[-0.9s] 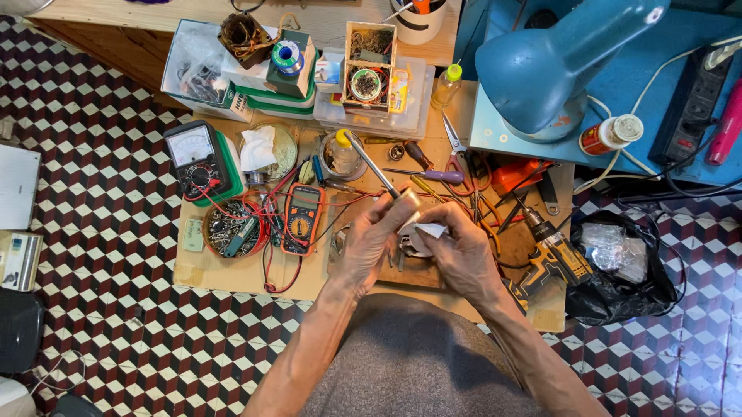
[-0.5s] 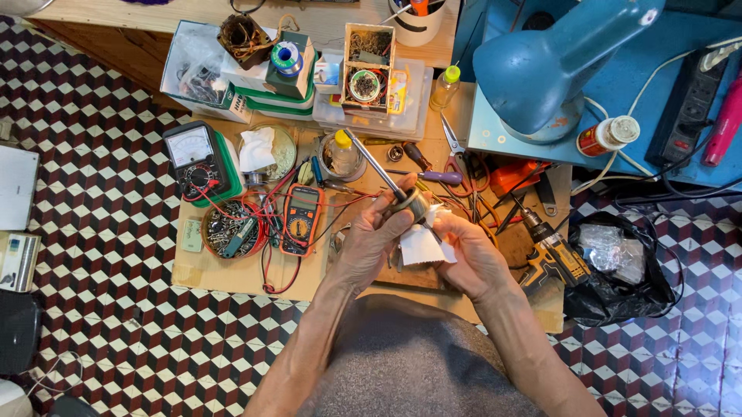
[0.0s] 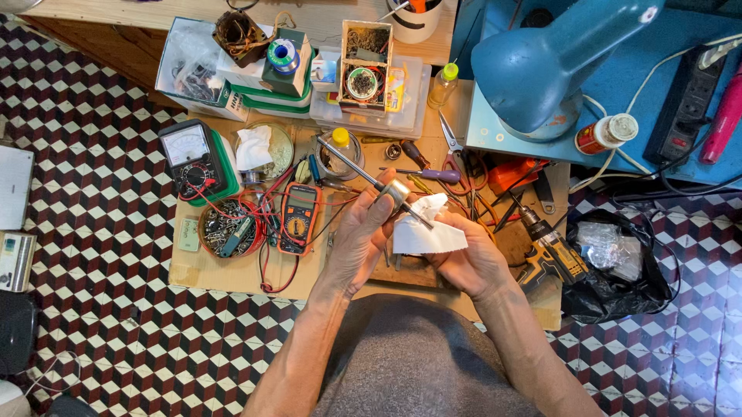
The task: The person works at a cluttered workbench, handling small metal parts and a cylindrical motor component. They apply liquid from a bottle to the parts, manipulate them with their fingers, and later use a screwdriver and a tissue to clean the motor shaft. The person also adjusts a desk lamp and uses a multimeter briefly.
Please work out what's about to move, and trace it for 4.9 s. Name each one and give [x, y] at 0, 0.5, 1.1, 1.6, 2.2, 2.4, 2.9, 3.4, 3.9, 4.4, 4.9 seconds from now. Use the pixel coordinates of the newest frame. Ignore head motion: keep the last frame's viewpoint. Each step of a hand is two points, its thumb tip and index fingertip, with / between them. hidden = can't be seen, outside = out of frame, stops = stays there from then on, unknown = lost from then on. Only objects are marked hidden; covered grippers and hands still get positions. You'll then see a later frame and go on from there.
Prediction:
metal motor rotor with long shaft: [393, 196] [390, 194] [404, 202] [406, 204] [408, 201] [406, 199] [401, 197] [397, 204] [401, 195] [395, 198] [393, 196]
white tissue: [425, 231] [416, 233] [415, 244] [418, 241] [417, 238] [414, 236] [417, 235] [404, 240] [421, 234] [411, 233] [403, 230]
left hand: [384, 201]/[393, 174] [388, 200]/[386, 173] [400, 211]/[397, 172] [406, 209]/[409, 186] [403, 209]/[410, 177] [399, 207]/[411, 178] [405, 202]/[416, 192] [390, 212]/[406, 181] [400, 208]/[392, 178] [392, 202]/[394, 170] [392, 207]/[401, 170]
right hand: [442, 214]/[426, 203] [434, 218]/[416, 212] [433, 221]/[429, 216] [426, 227]/[428, 224] [433, 222]/[429, 215] [432, 221]/[429, 216] [426, 219]/[428, 215] [424, 222]/[412, 213] [428, 211]/[428, 207] [420, 215]/[420, 211] [422, 212]/[418, 203]

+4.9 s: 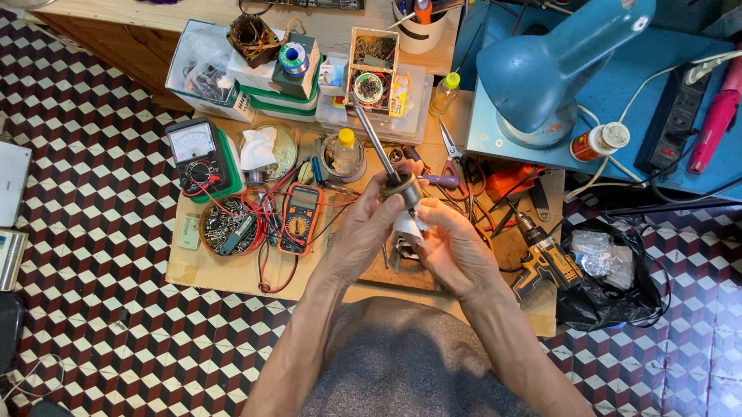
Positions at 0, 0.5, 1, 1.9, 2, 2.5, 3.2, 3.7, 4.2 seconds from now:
metal motor rotor with long shaft: [400, 191] [400, 196] [384, 190] [407, 222] [408, 222] [407, 241] [411, 247] [401, 257] [327, 276]
white tissue: [407, 227] [408, 229] [426, 219] [429, 220] [430, 223] [436, 250] [438, 263] [428, 276] [366, 267]
left hand: [400, 200]/[408, 168] [398, 208]/[399, 165] [372, 192]/[386, 179] [419, 238]/[394, 190] [420, 238]/[399, 190] [393, 216]/[425, 230] [412, 245]/[415, 216] [413, 279]/[401, 232] [322, 276]/[326, 240]
right hand: [426, 209]/[422, 201] [425, 213]/[412, 203] [446, 211]/[435, 201] [433, 205]/[421, 197] [435, 213]/[419, 202] [445, 241]/[434, 225] [436, 251]/[434, 246] [428, 258]/[422, 252] [369, 251]/[370, 246]

